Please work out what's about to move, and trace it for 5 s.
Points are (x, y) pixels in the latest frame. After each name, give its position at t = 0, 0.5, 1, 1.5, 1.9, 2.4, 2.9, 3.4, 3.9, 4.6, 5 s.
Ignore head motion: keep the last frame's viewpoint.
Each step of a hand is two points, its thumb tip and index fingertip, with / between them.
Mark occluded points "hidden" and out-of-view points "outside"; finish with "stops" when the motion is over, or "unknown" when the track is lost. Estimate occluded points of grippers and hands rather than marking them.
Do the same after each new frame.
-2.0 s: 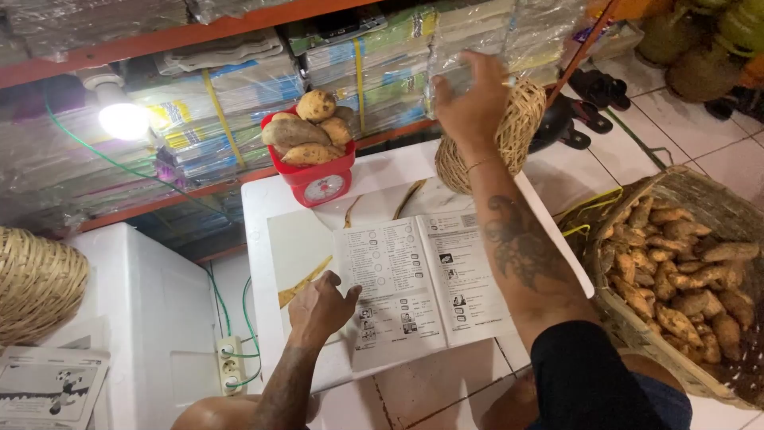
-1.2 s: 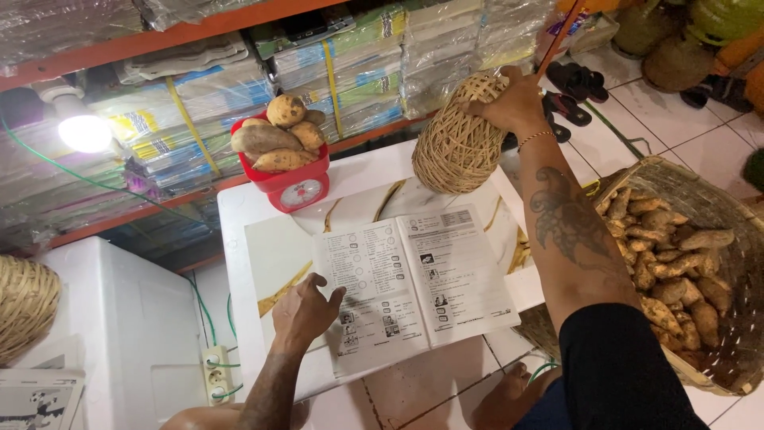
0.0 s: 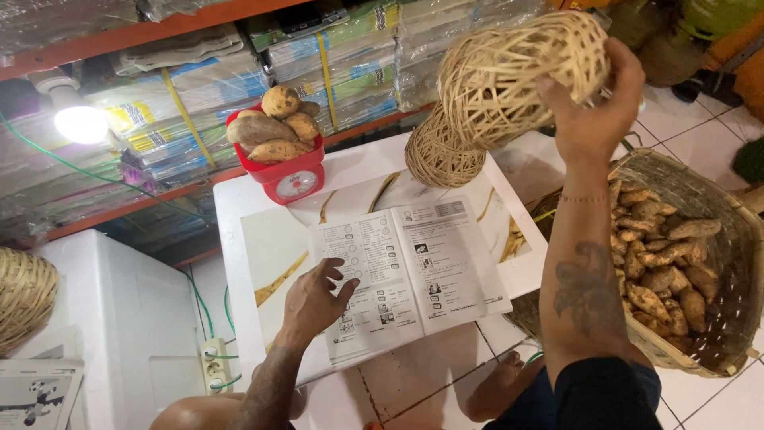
small woven bamboo basket: (507, 84) (470, 222) (485, 255) (470, 274) (407, 281) (424, 304) (433, 310) (384, 256) (325, 246) stops
small woven bamboo basket: (531, 74) (490, 223) (504, 255) (523, 271) (594, 156) (473, 104) (465, 122) stops
printed paper sheet with text and checkboxes: (406, 275) (406, 275) (406, 275) (406, 275) (406, 275) (406, 275) (406, 275) (406, 275) (406, 275) (435, 278) (469, 287)
left hand: (356, 282)/(343, 264) (423, 242)/(441, 220) (455, 292)/(452, 323) (429, 295)/(425, 330) (353, 294)/(364, 292) (367, 308)/(376, 315) (378, 322)/(393, 329) (396, 323)/(410, 310) (345, 303)/(358, 294) stops
right hand: (548, 77)/(607, 45) (546, 239)/(570, 202) (561, 296)/(576, 225) (576, 306)/(598, 249) (648, 174)/(686, 158) (467, 83)/(505, 60) (467, 90)/(496, 72) (492, 255)/(486, 257) (477, 282)/(501, 266) (513, 268)/(512, 265) (545, 271)/(534, 270)

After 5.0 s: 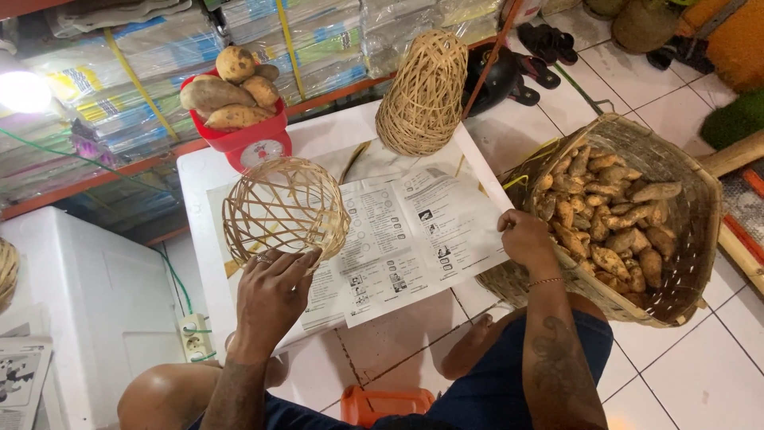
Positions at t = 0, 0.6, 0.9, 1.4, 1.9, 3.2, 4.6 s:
small woven bamboo basket: (285, 215) (288, 218) (293, 220) (315, 225) (332, 229) (334, 216) (328, 233)
printed paper sheet with text and checkboxes: (411, 239) (436, 232) (441, 228) (462, 208) (514, 202) (563, 256) (541, 263)
left hand: (309, 266)/(318, 258) (310, 270)/(321, 262) (317, 274)/(328, 264) (329, 272)/(337, 268) (338, 282)/(343, 257) (333, 267)/(341, 263) (325, 303)/(315, 245)
right hand: (506, 233)/(496, 233) (511, 219)/(505, 212) (523, 209)/(535, 195) (558, 190)/(555, 185) (575, 187)/(566, 183) (561, 197)/(566, 191) (599, 266)/(585, 256)

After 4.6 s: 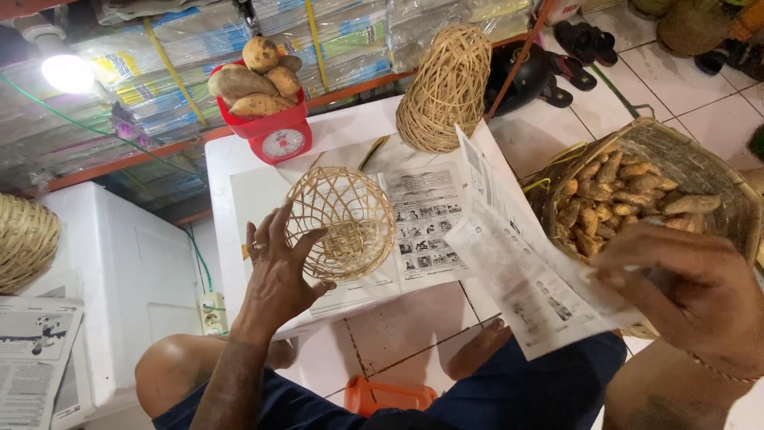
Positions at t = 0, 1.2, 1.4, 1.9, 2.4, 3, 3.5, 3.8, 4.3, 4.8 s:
printed paper sheet with text and checkboxes: (525, 257) (342, 254) (341, 259) (337, 242) (336, 232) (349, 224) (342, 220) (343, 228) (340, 231) (326, 234)
left hand: (332, 289)/(325, 232) (306, 256)/(309, 236) (294, 249)/(300, 232) (258, 240)/(279, 232) (243, 226)/(294, 228) (302, 240)/(306, 231) (303, 244)/(307, 231) (284, 230)/(306, 217) (270, 226)/(297, 220) (282, 205)/(275, 196)
right hand: (605, 272)/(591, 261) (402, 144)/(395, 131) (395, 158)/(389, 144) (372, 222)/(384, 197) (397, 217)/(404, 216) (402, 194)/(418, 172) (326, 269)/(330, 231) (323, 256)/(342, 237) (337, 248)/(353, 240) (355, 296)/(350, 245)

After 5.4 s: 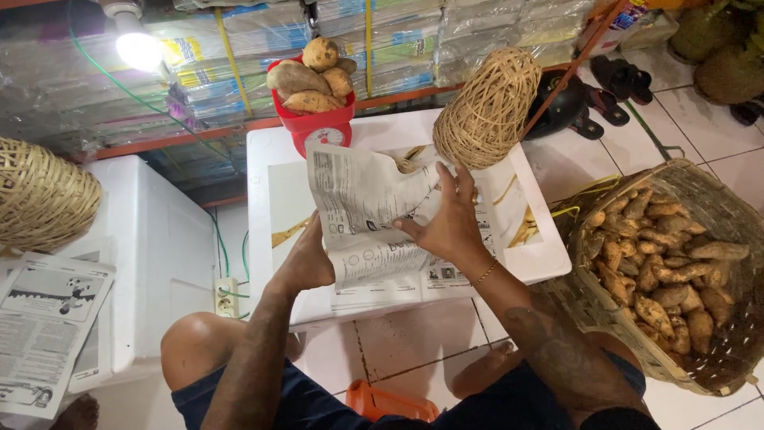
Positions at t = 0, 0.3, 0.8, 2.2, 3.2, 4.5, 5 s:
printed paper sheet with text and checkboxes: (372, 221) (371, 229) (372, 231) (394, 217) (402, 232) (402, 252) (400, 254)
left hand: (351, 273)/(341, 199) (358, 273)/(346, 199) (347, 282)/(332, 219) (377, 267)/(346, 199) (376, 262)/(354, 205) (374, 255)/(361, 210) (373, 259)/(360, 211)
right hand: (394, 226)/(439, 166) (421, 214)/(439, 179) (441, 201)/(445, 184) (382, 246)/(383, 235) (370, 254)/(365, 251) (392, 239)/(396, 239) (394, 239)/(398, 239)

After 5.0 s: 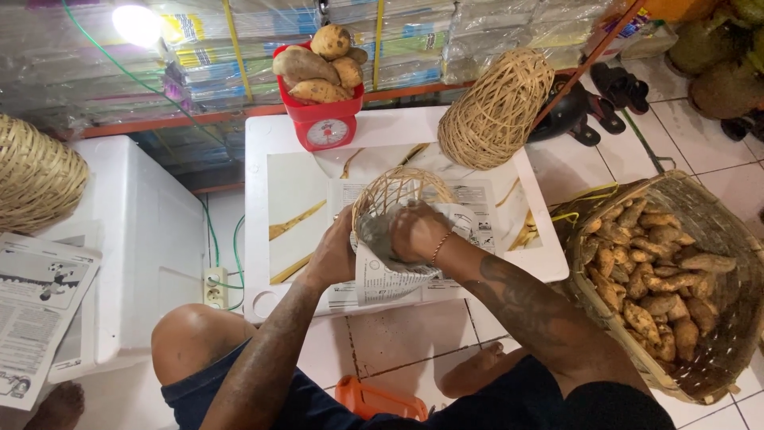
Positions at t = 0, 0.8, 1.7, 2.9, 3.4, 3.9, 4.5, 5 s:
small woven bamboo basket: (402, 213) (405, 211) (382, 200) (375, 199) (378, 209) (386, 217) (401, 210) (417, 206)
printed paper sheet with text and checkboxes: (401, 248) (407, 245) (392, 227) (388, 224) (397, 217) (401, 215) (401, 194) (416, 191)
printed paper sheet with picture grid: (442, 275) (442, 275) (442, 275) (463, 235) (517, 237) (578, 245) (644, 320) (498, 337)
left hand: (377, 253)/(366, 203) (387, 265)/(368, 200) (372, 256)/(348, 191) (370, 247)/(337, 192) (389, 268)/(332, 202) (347, 250)/(349, 228) (366, 243)/(385, 242) (398, 256)/(415, 236)
right hand: (396, 234)/(400, 234) (389, 231)/(392, 243) (489, 231)/(505, 223) (539, 235)/(541, 231) (581, 218)/(586, 215) (661, 237)/(658, 226) (686, 309)/(664, 297) (534, 197)/(515, 194)

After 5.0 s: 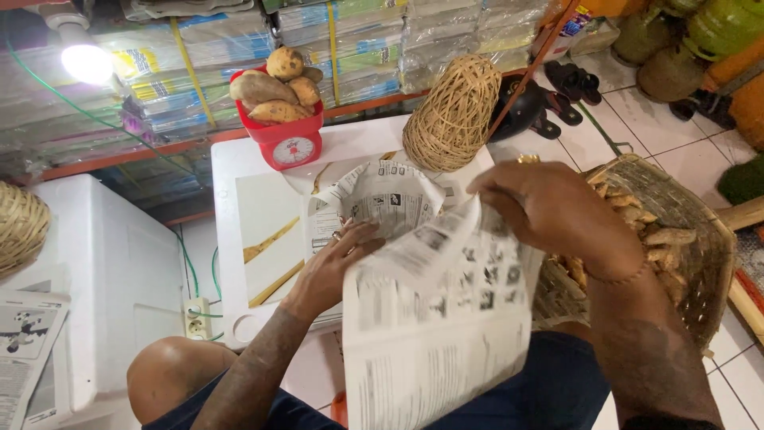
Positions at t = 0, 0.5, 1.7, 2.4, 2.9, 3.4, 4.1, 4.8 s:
printed paper sheet with text and checkboxes: (380, 198) (312, 224) (312, 214) (302, 189) (309, 209) (309, 204) (387, 178) (393, 189)
printed paper sheet with picture grid: (432, 322) (386, 241) (399, 225) (394, 222) (385, 226) (385, 225) (372, 246) (370, 257)
left hand: (369, 263)/(383, 241) (359, 259)/(367, 241) (343, 245)/(356, 238) (341, 239)/(338, 253) (344, 241)/(332, 257) (342, 244)/(334, 256) (342, 252)/(335, 262) (346, 254)/(338, 265)
right hand: (485, 192)/(469, 192) (403, 159)/(406, 136) (471, 188)/(473, 189) (463, 198)/(471, 198) (461, 187)/(486, 167) (378, 238)/(372, 220) (373, 240)/(366, 231) (380, 253)/(380, 242)

